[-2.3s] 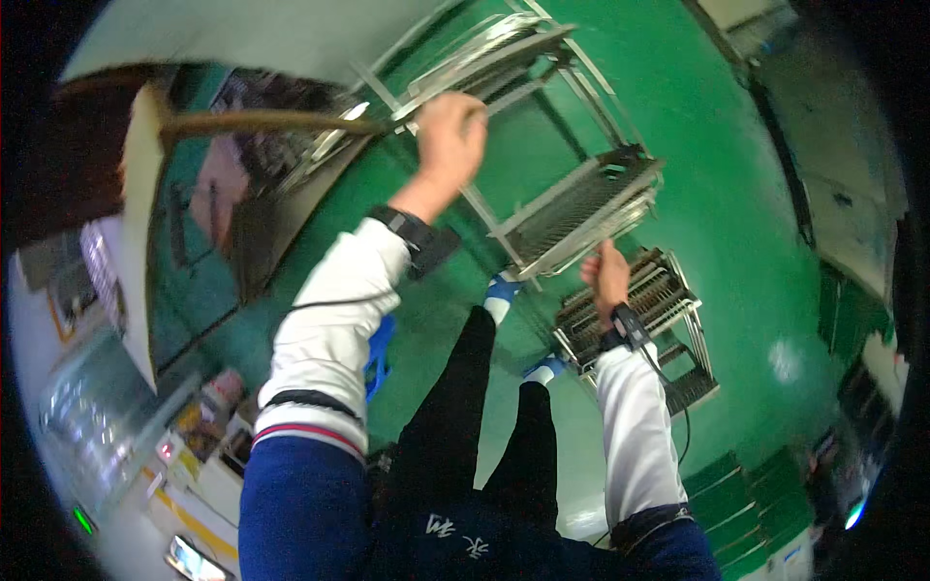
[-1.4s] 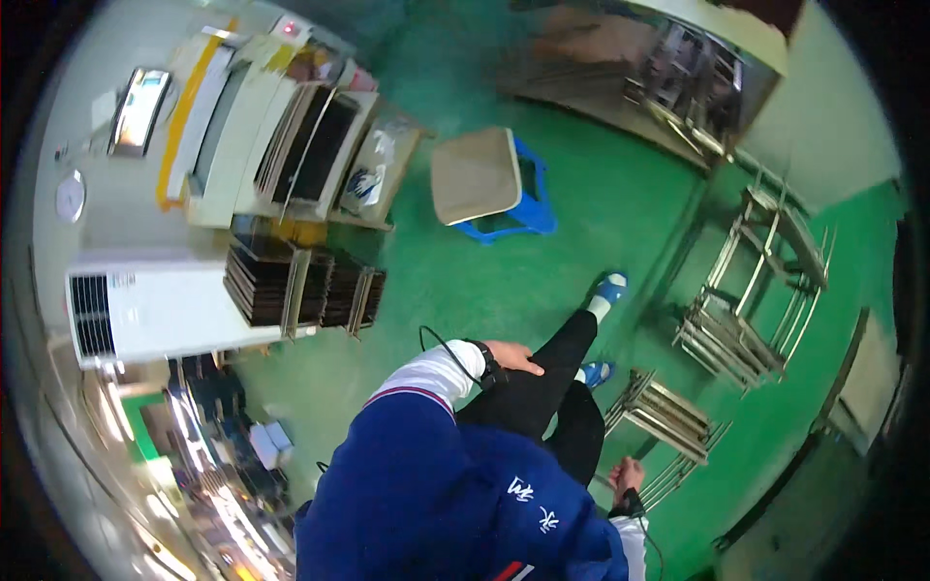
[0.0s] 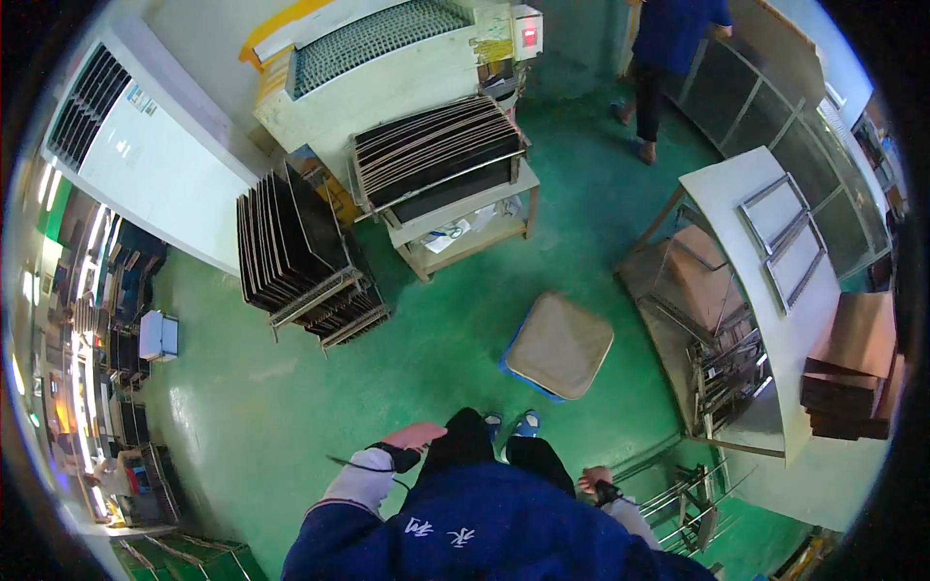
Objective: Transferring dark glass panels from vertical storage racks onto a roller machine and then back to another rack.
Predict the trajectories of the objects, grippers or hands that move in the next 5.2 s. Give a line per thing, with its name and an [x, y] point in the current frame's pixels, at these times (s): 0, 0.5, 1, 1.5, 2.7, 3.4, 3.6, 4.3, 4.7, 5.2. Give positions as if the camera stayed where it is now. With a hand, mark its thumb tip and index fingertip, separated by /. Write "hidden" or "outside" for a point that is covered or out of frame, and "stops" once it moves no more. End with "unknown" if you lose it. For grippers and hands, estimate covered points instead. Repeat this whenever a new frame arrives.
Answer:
dark copper-edged panel: hidden hidden hidden hidden hidden [363, 30] [377, 22] [337, 27] [338, 16] [339, 14]
dark copper-edged panel: hidden hidden hidden hidden hidden [362, 23] [355, 13] outside outside outside
left hand: [439, 437]/[443, 435] [429, 387]/[427, 403] [408, 276]/[410, 289] [382, 265]/[387, 278] [399, 218]/[404, 230] [394, 111]/[394, 120] [396, 90]/[403, 98] [320, 51]/[311, 53] [356, 51]/[342, 44] [353, 44]/[339, 38]
right hand: [581, 468]/[580, 475] [579, 414]/[578, 418] [527, 299]/[532, 303] [449, 121]/[450, 115] [448, 111]/[447, 112] [430, 35]/[435, 33] [425, 20]/[431, 21] [435, 1]/outside [422, 27]/[427, 13] [414, 17]/[418, 5]

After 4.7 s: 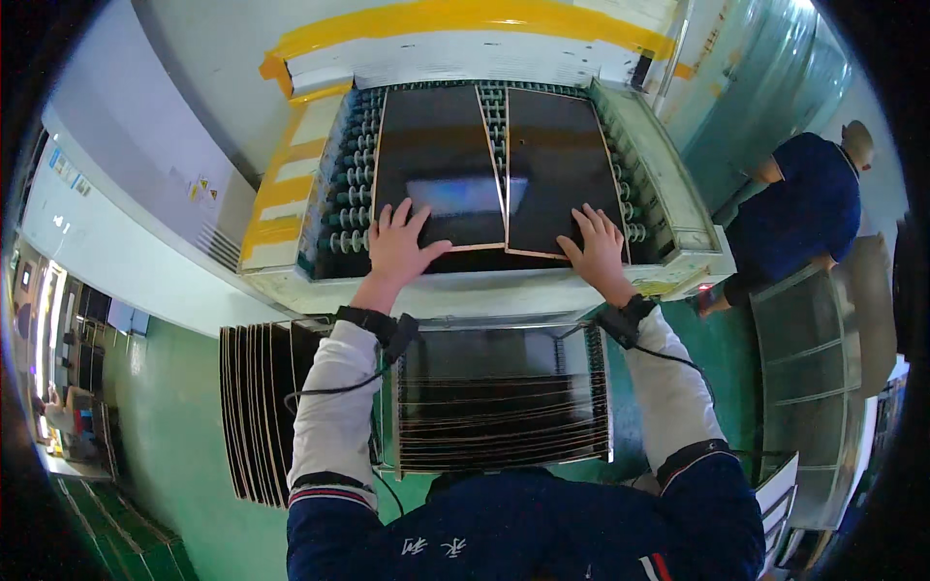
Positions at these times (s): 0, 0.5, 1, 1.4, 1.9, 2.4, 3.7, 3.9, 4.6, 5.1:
dark copper-edged panel: [437, 167] [437, 150] [433, 142] [432, 103] stops
dark copper-edged panel: [559, 171] [543, 149] [543, 143] [537, 105] stops
dark copper-edged panel: hidden hidden hidden hidden hidden hidden [515, 296] [486, 328] [445, 335] [460, 318]
dark copper-edged panel: hidden hidden hidden hidden hidden hidden [498, 368] [461, 411] [523, 322] [588, 303]
left hand: [445, 245]/[425, 209] [442, 212]/[422, 178] [435, 208]/[420, 176] [403, 334]/[394, 317] [433, 460]/[398, 439] [435, 453]/[397, 432] [433, 438]/[407, 425] [455, 431]/[447, 419] [410, 429]/[416, 418] [395, 391]/[397, 384]
right hand: [562, 242]/[577, 213] [554, 199]/[566, 174] [553, 187]/[566, 164] [537, 292]/[529, 285] [522, 391]/[512, 376] [532, 371]/[527, 364] [590, 304]/[591, 293] [561, 314]/[549, 311] [582, 298]/[570, 298] [628, 349]/[617, 336]

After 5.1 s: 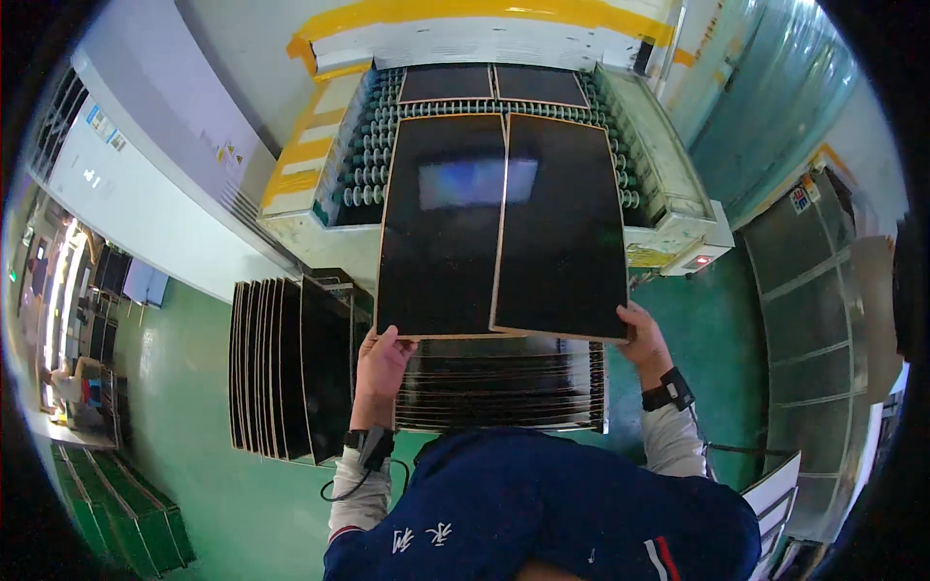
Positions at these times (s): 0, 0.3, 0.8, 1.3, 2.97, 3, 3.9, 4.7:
dark copper-edged panel: [442, 222] [444, 209] [444, 185] [447, 177] [386, 150] stops
dark copper-edged panel: [561, 225] [570, 210] [566, 192] [564, 183] [500, 137] stops
left hand: [391, 329]/[394, 323] [382, 315]/[386, 309] [382, 282]/[387, 278] [382, 269]/[386, 266] [392, 419]/[404, 413] [391, 418]/[404, 412] [421, 444]/[416, 424] [439, 410]/[441, 401]
right hand: [621, 308]/[611, 296] [642, 295]/[631, 289] [628, 276]/[619, 272] [625, 264]/[616, 261] [508, 370]/[504, 364] [509, 370]/[505, 364] [522, 355]/[524, 352] [536, 350]/[534, 345]

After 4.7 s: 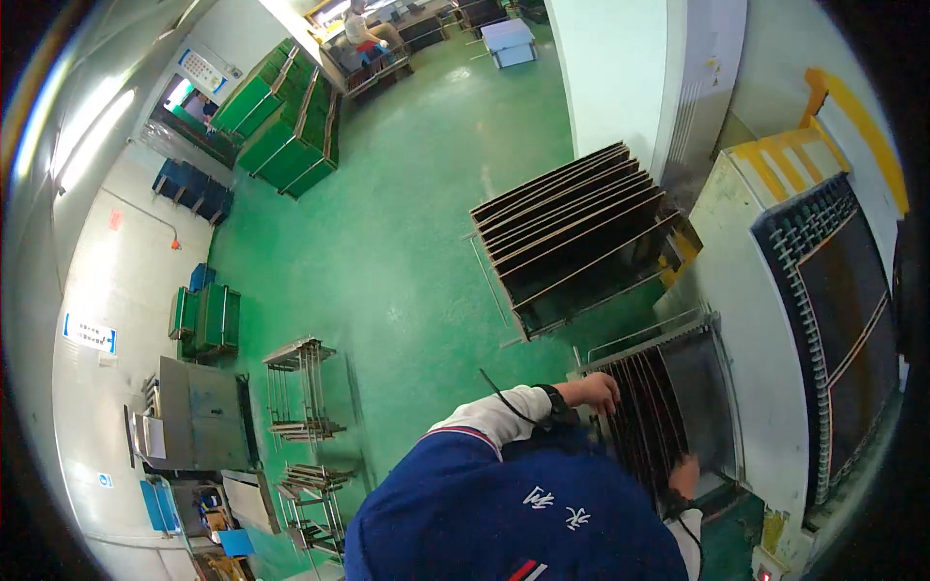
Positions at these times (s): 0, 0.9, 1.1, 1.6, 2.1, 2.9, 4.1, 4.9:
left hand: [609, 404]/[617, 401] [622, 398]/[616, 402] [623, 398]/[617, 403] [627, 396]/[621, 401] [624, 396]/[617, 402] stops
right hand: [677, 464]/[680, 460] [694, 460]/[689, 467] [685, 466]/[691, 461] [686, 465]/[701, 459] [681, 461]/[687, 459] [684, 458]/[687, 455] [677, 466]/[683, 458] [672, 463]/[676, 457]

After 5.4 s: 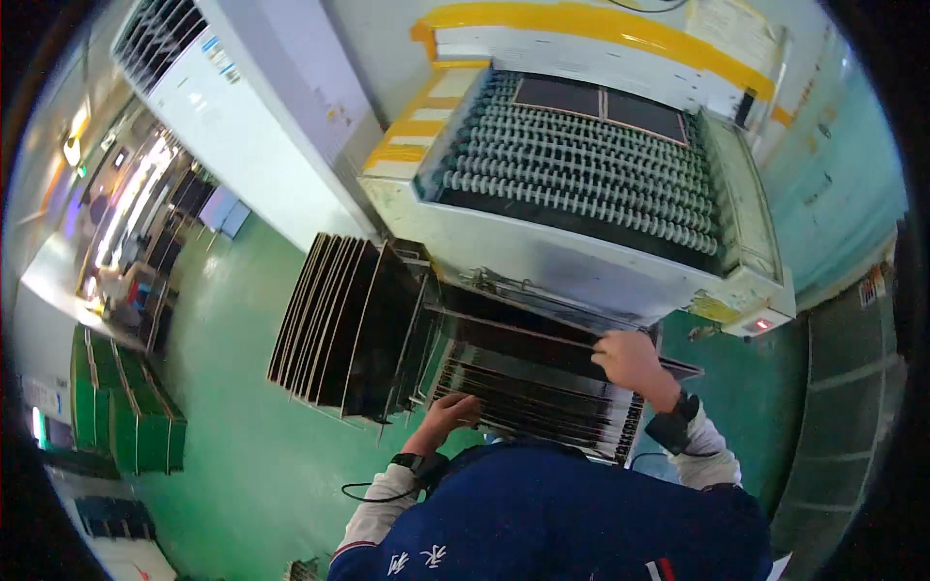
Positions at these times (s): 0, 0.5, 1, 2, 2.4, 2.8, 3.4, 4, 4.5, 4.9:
dark copper-edged panel: [538, 320] [548, 214] [529, 164] [561, 152] [563, 147] [544, 147] stops
dark copper-edged panel: [545, 346] [559, 210] [582, 185] [670, 170] [671, 170] [671, 171] [646, 201] [638, 206] stops
left hand: [471, 398]/[475, 401] [485, 358]/[503, 356] [458, 279]/[477, 272] [478, 247]/[480, 247] [482, 234]/[486, 235] [476, 285]/[481, 288] [456, 409]/[459, 405] [469, 416]/[466, 412] [472, 415]/[464, 408] [491, 429]/[485, 413]
right hand: [594, 359]/[602, 356] [589, 223]/[583, 225] [614, 188]/[607, 192] [662, 256]/[678, 230] unknown

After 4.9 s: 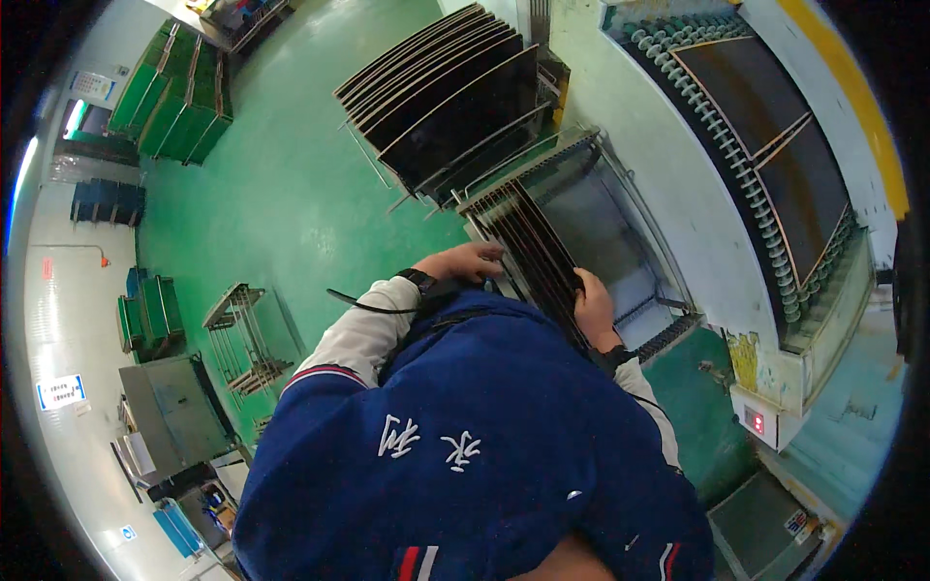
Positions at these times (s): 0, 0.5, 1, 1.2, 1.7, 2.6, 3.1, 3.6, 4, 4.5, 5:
pair of dark panels: [554, 247] [560, 254] [561, 253] [560, 251] [563, 248] [564, 240] [566, 243] [564, 244] [564, 244] [566, 241] [607, 229]
left hand: [501, 268]/[506, 251] [500, 281]/[503, 270] [401, 192]/[394, 187] [378, 164]/[380, 169] [364, 140]/[374, 147] [408, 126]/[412, 137] [435, 122]/[423, 129] [446, 125]/[429, 129] [445, 124]/[429, 128] [449, 124]/[434, 124] [484, 131]/[470, 133]
right hand: [582, 290]/[579, 270] [596, 289]/[596, 288] [594, 293]/[593, 288] [589, 295]/[587, 288] [595, 293]/[592, 290] [601, 289]/[603, 286] [598, 296]/[603, 289] [596, 301]/[600, 289] [598, 303]/[602, 290] [602, 301]/[608, 291] [660, 297]/[670, 288]

